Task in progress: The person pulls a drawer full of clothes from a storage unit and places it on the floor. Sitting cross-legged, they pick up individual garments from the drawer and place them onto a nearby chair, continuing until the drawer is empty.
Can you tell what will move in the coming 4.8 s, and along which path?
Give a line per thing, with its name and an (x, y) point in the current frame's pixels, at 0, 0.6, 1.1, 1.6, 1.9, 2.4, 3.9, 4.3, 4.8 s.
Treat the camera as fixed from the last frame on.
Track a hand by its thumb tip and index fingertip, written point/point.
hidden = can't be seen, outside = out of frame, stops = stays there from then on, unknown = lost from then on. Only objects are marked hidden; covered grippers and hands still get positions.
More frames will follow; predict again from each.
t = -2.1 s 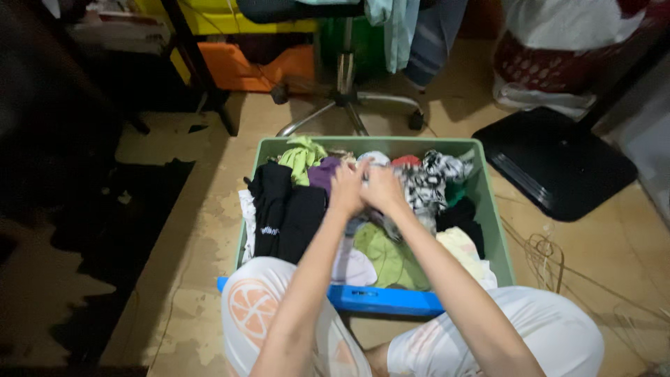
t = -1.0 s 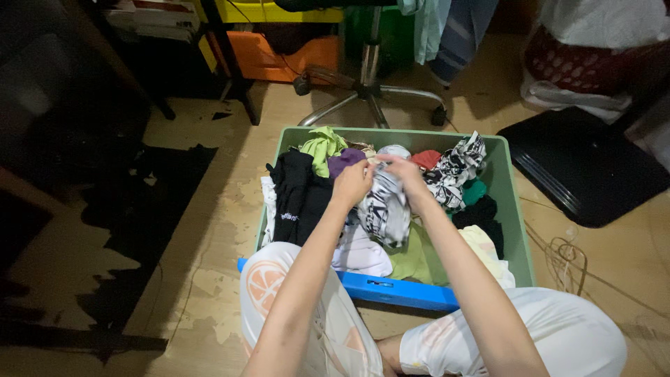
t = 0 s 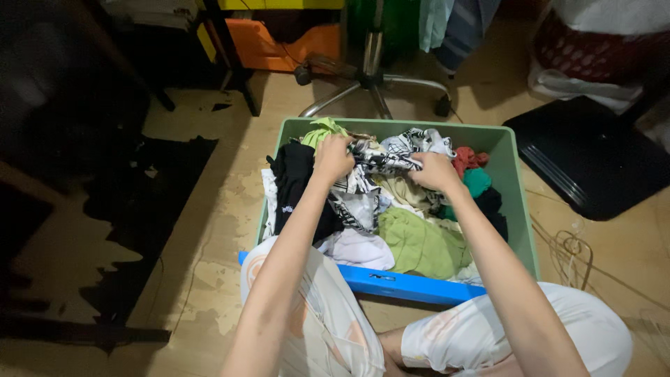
black-and-white printed garment: (382, 173) (399, 172) (397, 194) (392, 182) (394, 189) (388, 191) (388, 188) (381, 182) (396, 197)
left hand: (350, 153)/(352, 139) (376, 164)/(374, 146) (384, 159)/(380, 125) (384, 115)/(383, 111) (386, 122)/(382, 119) (376, 147)/(375, 124) (371, 121)/(367, 119) (363, 119)/(357, 112) (387, 161)/(381, 142)
right hand: (411, 173)/(410, 153) (416, 115)/(413, 124) (405, 162)/(402, 145) (417, 142)/(415, 118) (409, 143)/(408, 127) (404, 155)/(407, 128) (387, 126)/(385, 125) (372, 118)/(377, 115) (389, 163)/(393, 145)

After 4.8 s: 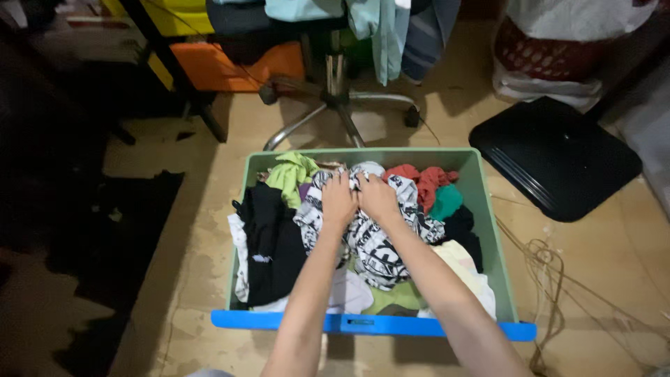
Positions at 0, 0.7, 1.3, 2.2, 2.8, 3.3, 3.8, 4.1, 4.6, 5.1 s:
black-and-white printed garment: (368, 228) (364, 235) (363, 226) (368, 217) (356, 208) (341, 39) outside outside (381, 46) (381, 46)
left hand: (355, 192)/(347, 174) (349, 196)/(339, 177) (350, 184)/(343, 166) (336, 143)/(342, 140) (317, 162)/(311, 158) outside outside outside outside (350, 195)/(341, 168)
right hand: (358, 194)/(360, 175) (366, 196)/(360, 174) (366, 169)/(359, 153) (357, 158)/(357, 137) (367, 178)/(363, 163) (392, 30)/outside outside outside outside (358, 206)/(360, 177)

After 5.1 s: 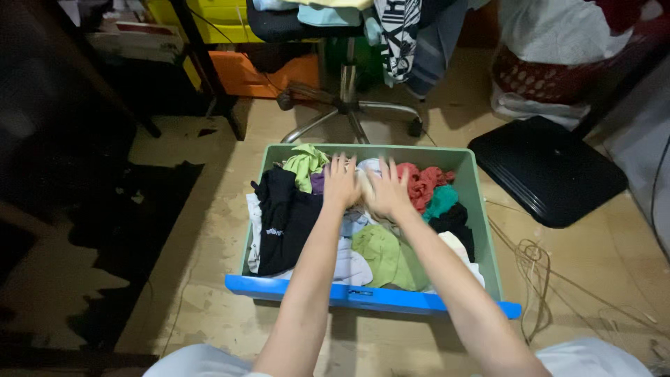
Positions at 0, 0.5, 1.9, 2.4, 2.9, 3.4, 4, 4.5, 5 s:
bundle of black and white garments: (281, 222) (281, 222) (276, 219) (291, 218) (301, 200) (379, 145) (463, 16) outside outside
purple garment bunched with white cloth: (317, 182) (317, 182) (338, 173) stops
beige garment: (368, 194) (371, 193) (386, 196) stops
left hand: (359, 182)/(352, 157) (345, 211)/(333, 171) (315, 182)/(307, 162) (265, 202)/(256, 189) (266, 177)/(261, 169) (378, 149)/(352, 122) (409, 93)/outside outside outside
right hand: (366, 192)/(369, 166) (395, 199)/(390, 184) (333, 203)/(332, 167) (307, 280)/(269, 231) (319, 202)/(330, 185) (402, 127)/(391, 129) (487, 8)/(478, 3) outside outside

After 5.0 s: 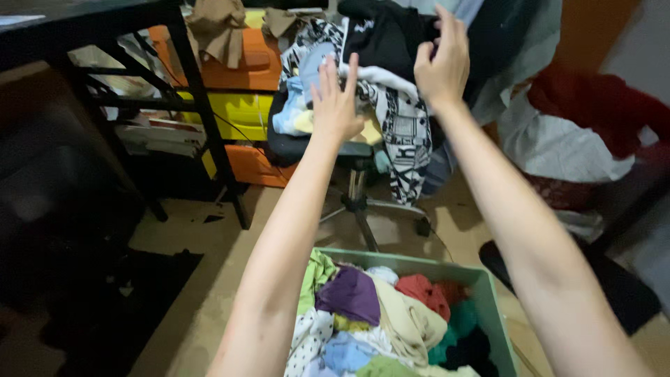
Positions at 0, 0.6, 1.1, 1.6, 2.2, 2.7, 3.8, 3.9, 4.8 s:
purple garment bunched with white cloth: (350, 294) (350, 294) (366, 308) (377, 312) (384, 273) (413, 301) (450, 73) (411, 27) (416, 32)
left hand: (358, 116)/(351, 55) (356, 309)/(345, 274) (360, 315)/(355, 286) (398, 290)/(401, 275) (350, 206)/(368, 194) (393, 311)/(388, 259) (358, 203)/(329, 185) (375, 191)/(348, 154) (372, 116)/(365, 63)
right hand: (430, 45)/(439, 6) (349, 313)/(368, 274) (386, 322)/(389, 300) (378, 311)/(388, 273) (405, 297)/(393, 262) (459, 261)/(447, 232) (408, 105)/(449, 61) (405, 17)/outside (394, 109)/(390, 49)

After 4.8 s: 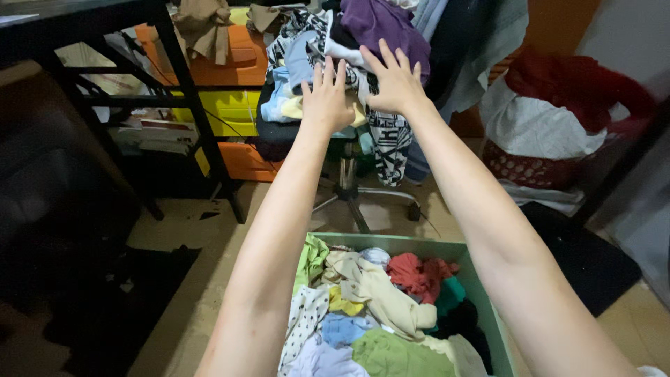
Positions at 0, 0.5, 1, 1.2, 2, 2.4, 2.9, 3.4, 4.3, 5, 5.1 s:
olive green garment: (400, 356) (400, 356) (400, 356) (400, 356) (404, 363) (411, 319) (377, 257) (394, 123) (344, 23) stops
white polka-dot garment: (304, 319) (304, 319) (304, 319) (304, 319) (304, 319) (304, 319) (304, 319) (304, 319) (304, 319) (304, 319) (290, 344)
left hand: (349, 110)/(340, 60) (372, 258)/(362, 214) (369, 313)/(356, 274) (370, 313)/(356, 273) (350, 302)/(344, 284) (402, 312)/(394, 289) (366, 252)/(375, 229) (309, 121)/(281, 80) (356, 107)/(343, 64) (286, 274)/(277, 258) (285, 278)/(276, 263)
right hand: (370, 102)/(362, 46) (405, 233)/(412, 201) (373, 317)/(378, 282) (374, 317)/(379, 282) (387, 356)/(378, 322) (402, 294)/(401, 265) (387, 285)/(414, 215) (425, 119)/(456, 95) (376, 97)/(386, 59) (302, 336)/(291, 316) (298, 372)/(281, 337)

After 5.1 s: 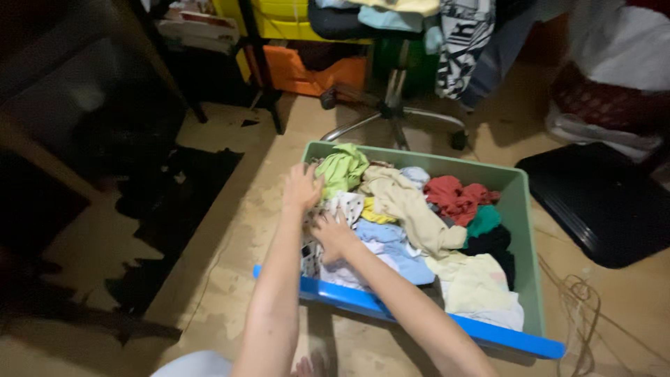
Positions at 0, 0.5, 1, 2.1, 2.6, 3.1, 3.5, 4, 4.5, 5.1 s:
white polka-dot garment: (330, 225) (317, 233) (407, 155) outside outside outside outside stops
beige garment: (408, 207) (408, 207) (408, 207) (408, 207) (408, 207) (408, 207) (408, 207) (408, 207) (408, 207) (404, 185)
left hand: (323, 179)/(315, 165) (310, 188)/(300, 177) (390, 177)/(385, 142) (440, 36)/(454, 33) outside outside outside (393, 152)/(394, 116) (381, 207)/(383, 187) (381, 197)/(380, 186)
right hand: (328, 259)/(315, 230) (331, 245)/(312, 235) (413, 156)/(408, 130) outside outside outside outside (422, 154)/(417, 115) (390, 223)/(386, 194) (400, 214)/(397, 183)

